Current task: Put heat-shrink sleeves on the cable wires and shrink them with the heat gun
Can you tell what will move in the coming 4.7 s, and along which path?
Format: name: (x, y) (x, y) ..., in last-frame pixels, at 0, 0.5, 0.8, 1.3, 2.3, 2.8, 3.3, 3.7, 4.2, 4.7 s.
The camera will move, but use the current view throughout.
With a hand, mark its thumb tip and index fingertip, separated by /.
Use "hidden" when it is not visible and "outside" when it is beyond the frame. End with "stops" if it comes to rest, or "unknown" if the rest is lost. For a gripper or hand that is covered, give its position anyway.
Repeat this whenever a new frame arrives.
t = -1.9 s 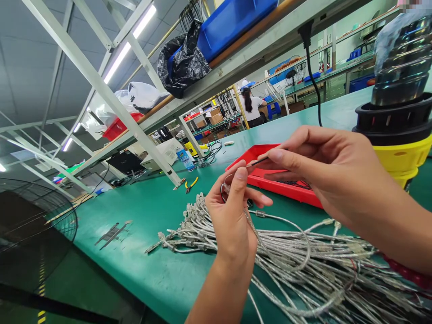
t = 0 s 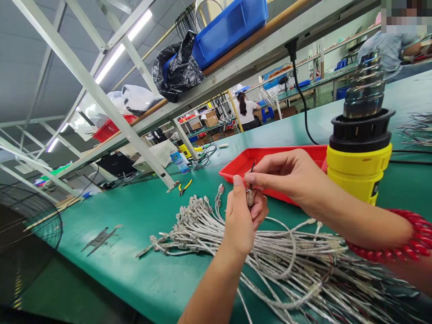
silver braided cable: (294, 250) (293, 250) (293, 252) (294, 255) (295, 260) (291, 275) (285, 278) (291, 285) stops
black heat-shrink sleeve: (252, 168) (249, 172) (253, 174) (260, 179) (263, 179) (274, 183) (281, 186) (288, 190) (278, 202) (283, 194)
left hand: (239, 168)/(252, 217) (234, 166)/(242, 215) (249, 170)/(260, 208) (250, 177)/(258, 217) (253, 178)/(262, 208) (268, 190)/(273, 219) (275, 193)/(279, 197) (281, 202)/(277, 214) (274, 210)/(265, 223) (277, 202)/(269, 213)
right hand: (241, 188)/(251, 185) (248, 176)/(246, 175) (254, 179)/(250, 182) (277, 178)/(276, 190) (280, 172)/(290, 179) (292, 172)/(305, 181) (296, 181)/(318, 189) (304, 186)/(325, 189) unknown

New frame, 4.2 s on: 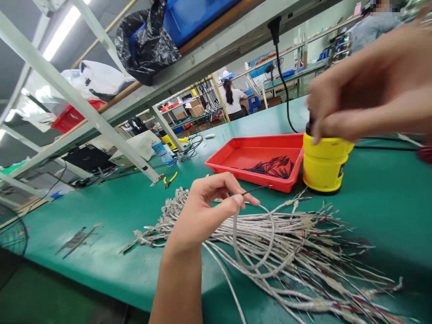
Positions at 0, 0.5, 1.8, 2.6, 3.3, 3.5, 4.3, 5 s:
silver braided cable: (261, 264) (262, 264) (256, 260) (251, 255) (245, 254) (246, 251) (230, 234) (252, 152)
black heat-shrink sleeve: (255, 189) (259, 181) (235, 152) (236, 147) (234, 147) (234, 145) (221, 129) hidden
left hand: (251, 196)/(243, 209) (253, 189)/(246, 199) (230, 181)/(231, 177) (226, 174)/(239, 180) (224, 171)/(235, 185) (224, 172)/(237, 183) (215, 147)/(212, 169) (289, 25)/(260, 45)

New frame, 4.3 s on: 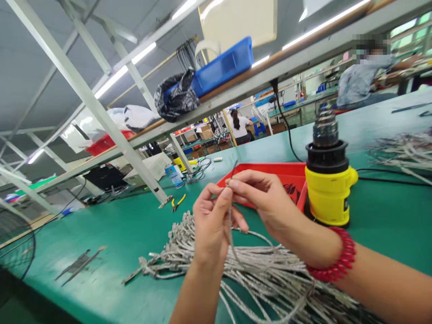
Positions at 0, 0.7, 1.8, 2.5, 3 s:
silver braided cable: (242, 261) (258, 189) (290, 179) (293, 180) (296, 174)
left hand: (229, 184)/(225, 200) (280, 103)/(261, 113) (314, 98)/(305, 98) (309, 100)/(303, 101) (317, 97)/(309, 99)
right hand: (221, 185)/(228, 188) (271, 97)/(275, 104) (296, 95)/(315, 95) (296, 97)/(320, 97) (299, 94)/(321, 94)

